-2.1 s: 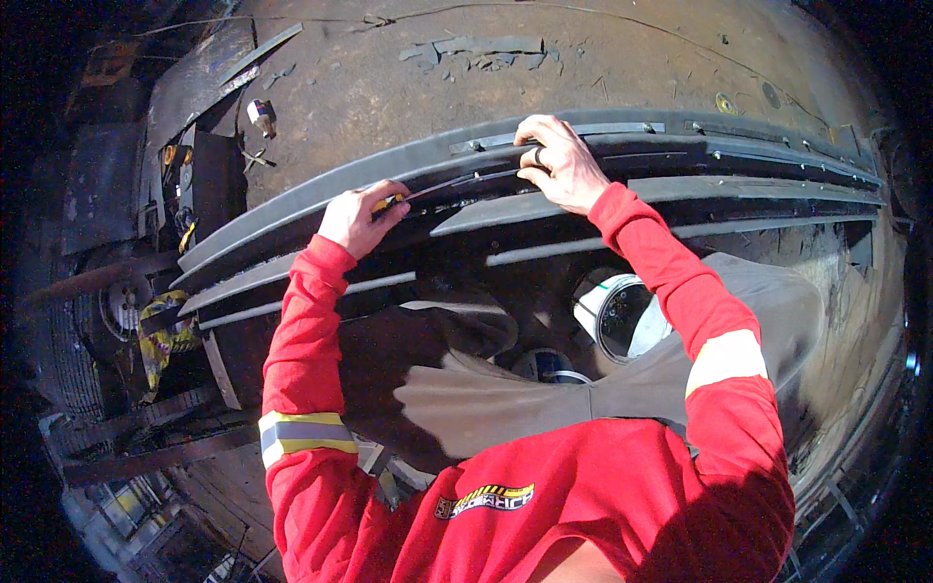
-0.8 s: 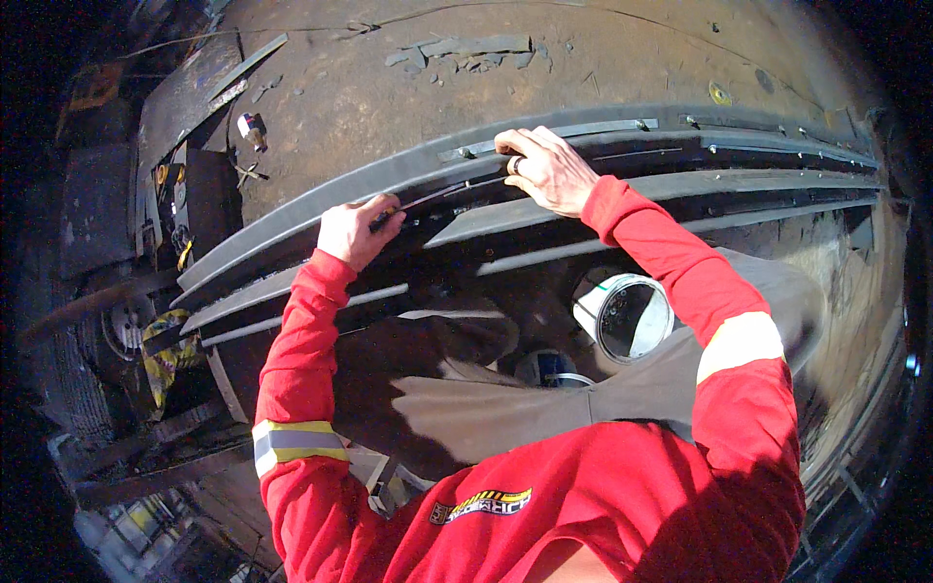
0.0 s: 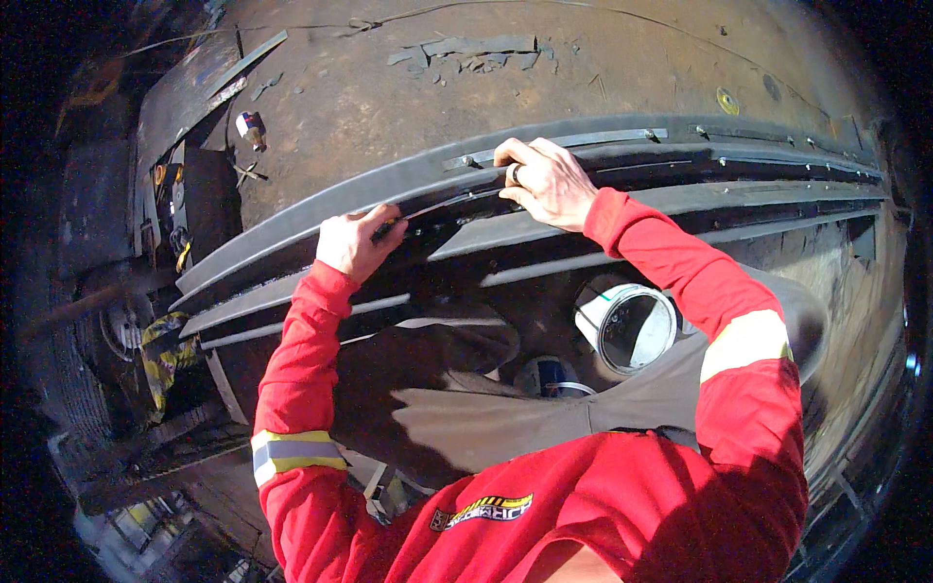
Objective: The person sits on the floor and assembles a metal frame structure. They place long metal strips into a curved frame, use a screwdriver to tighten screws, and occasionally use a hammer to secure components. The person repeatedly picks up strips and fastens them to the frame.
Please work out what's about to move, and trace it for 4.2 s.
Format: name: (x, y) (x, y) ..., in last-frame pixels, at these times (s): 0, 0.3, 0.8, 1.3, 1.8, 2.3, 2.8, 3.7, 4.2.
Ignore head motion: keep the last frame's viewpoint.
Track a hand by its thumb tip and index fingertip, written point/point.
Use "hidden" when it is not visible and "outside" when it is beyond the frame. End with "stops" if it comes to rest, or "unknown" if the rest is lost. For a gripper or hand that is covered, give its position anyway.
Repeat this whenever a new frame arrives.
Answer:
yellow and black screwdriver: (404, 219) (403, 220) (402, 221) (404, 225) (403, 222) (403, 227) (399, 223) (359, 252) hidden
left hand: (405, 225)/(394, 216) (401, 225)/(393, 214) (400, 225)/(393, 214) (403, 228)/(395, 218) (400, 227)/(393, 217) (399, 233)/(392, 224) (397, 228)/(389, 218) (357, 260)/(344, 248) (343, 244)/(338, 217)
right hand: (508, 194)/(519, 187) (503, 194)/(516, 185) (502, 196)/(515, 189) (499, 198)/(512, 192) (495, 198)/(509, 188) (494, 197)/(506, 185) (482, 198)/(489, 183) (489, 198)/(494, 192) (445, 260)/(451, 241)

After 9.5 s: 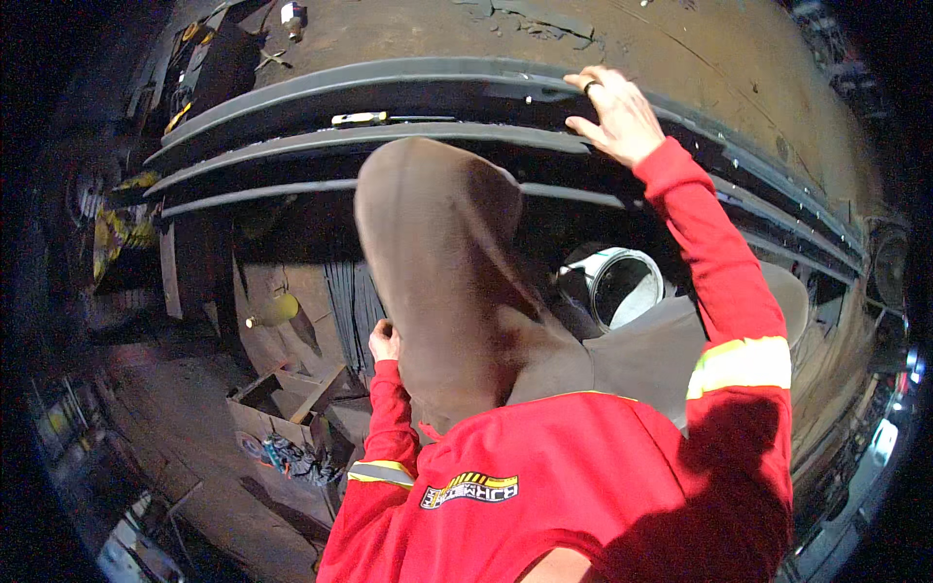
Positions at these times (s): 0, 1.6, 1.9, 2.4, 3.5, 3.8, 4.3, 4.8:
left hand: (398, 324)/(400, 321) (368, 351)/(345, 347) (366, 354)/(349, 348) (359, 342)/(342, 342) (391, 313)/(369, 304) (415, 299)/(393, 292) (371, 308)/(361, 305) (354, 315)/(348, 316)
right hand: (569, 119)/(569, 88) (555, 104)/(550, 87) (558, 110)/(550, 84) (568, 103)/(563, 75) stops

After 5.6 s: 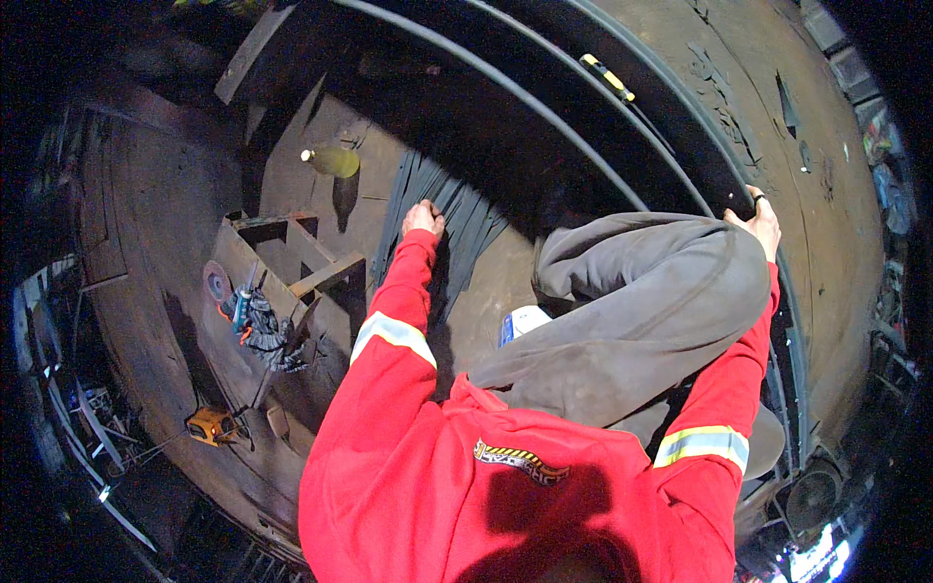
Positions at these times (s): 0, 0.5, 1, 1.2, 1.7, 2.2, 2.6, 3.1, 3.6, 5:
flat dark metal strip with holes: (433, 208) (434, 178) (820, 287) (791, 301) (764, 277) (764, 274) (758, 254) (752, 241) (756, 241) (769, 269)
left hand: (437, 216)/(430, 211) (429, 173)/(425, 169) (776, 234)/(782, 226) (763, 258)/(775, 254) (717, 209)/(717, 199) (713, 207)/(712, 198) (708, 194)/(703, 177) (697, 169)/(694, 160) (700, 166)/(696, 156) (732, 216)/(734, 188)
right hand: (732, 210)/(746, 187) (787, 244)/(813, 238) (795, 249)/(778, 236) (777, 262)/(760, 255) (763, 267)/(756, 264) (764, 265)/(757, 263) (762, 257)/(750, 252) (761, 246)/(748, 246) (760, 242)/(752, 244) (768, 327)/(761, 313)

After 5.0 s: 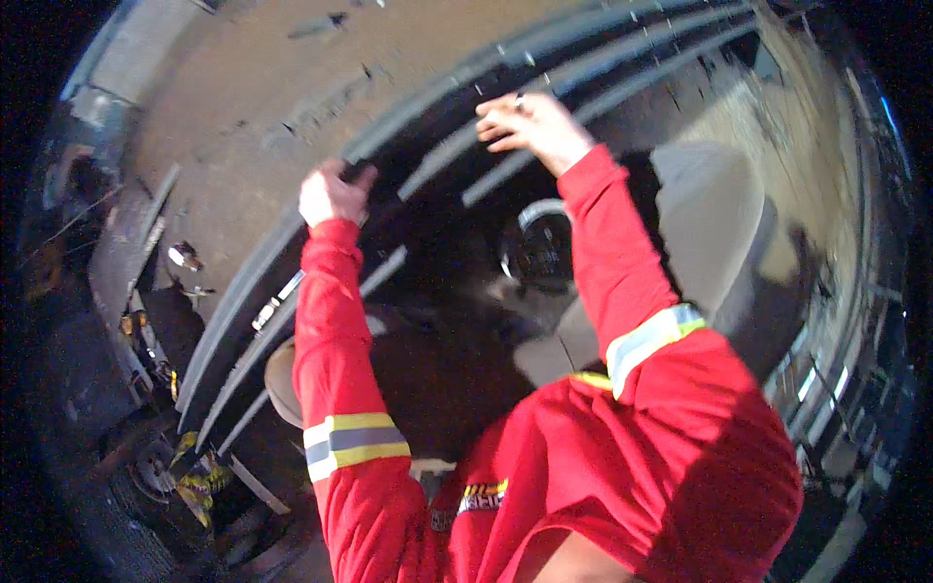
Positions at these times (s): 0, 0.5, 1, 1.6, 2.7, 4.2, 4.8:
flat dark metal strip with holes: (423, 117) (435, 114) (386, 160) stops
handful of small nuts and washers: hidden hidden hidden hidden (457, 203) hidden (475, 210)
left hand: (371, 171)/(344, 168) (389, 154)/(364, 145) (352, 147)/(326, 144) (257, 150)/(249, 151) (454, 171)/(470, 177) (443, 146)/(459, 152) (462, 167)/(500, 183)
right hand: (488, 119)/(480, 122) (549, 247)/(548, 243) (536, 245)/(537, 240) (543, 247)/(546, 242) (573, 268)/(569, 264) (550, 251)/(551, 247) (542, 236)/(540, 222)

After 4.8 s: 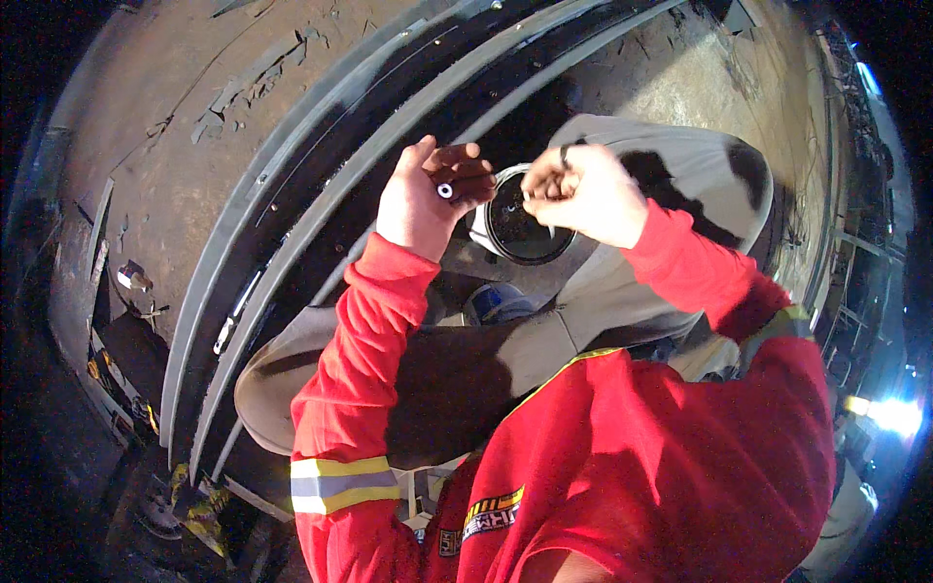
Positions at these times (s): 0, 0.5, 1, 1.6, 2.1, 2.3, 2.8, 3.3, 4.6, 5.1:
handful of small nuts and washers: (446, 188) (418, 189) (395, 163) (297, 162) (276, 171) (270, 182) (204, 229) (197, 243) (211, 229) (281, 198)
left hand: (427, 139)/(472, 154) (409, 158)/(426, 158) (383, 133)/(403, 132) (282, 138)/(287, 118) (256, 140)/(268, 130) (247, 157)/(257, 142) (176, 222)/(185, 202) (169, 232)/(179, 217) (172, 230)/(189, 197) (223, 185)/(264, 142)
right hand: (527, 212)/(522, 196) (524, 224)/(527, 221) (510, 217)/(509, 212) (513, 228)/(508, 223) (476, 71)/(475, 64) (446, 50)/(446, 44) (445, 47)/(451, 39) (451, 42)/(454, 34) (440, 43)/(448, 37) (293, 172)/(272, 172)

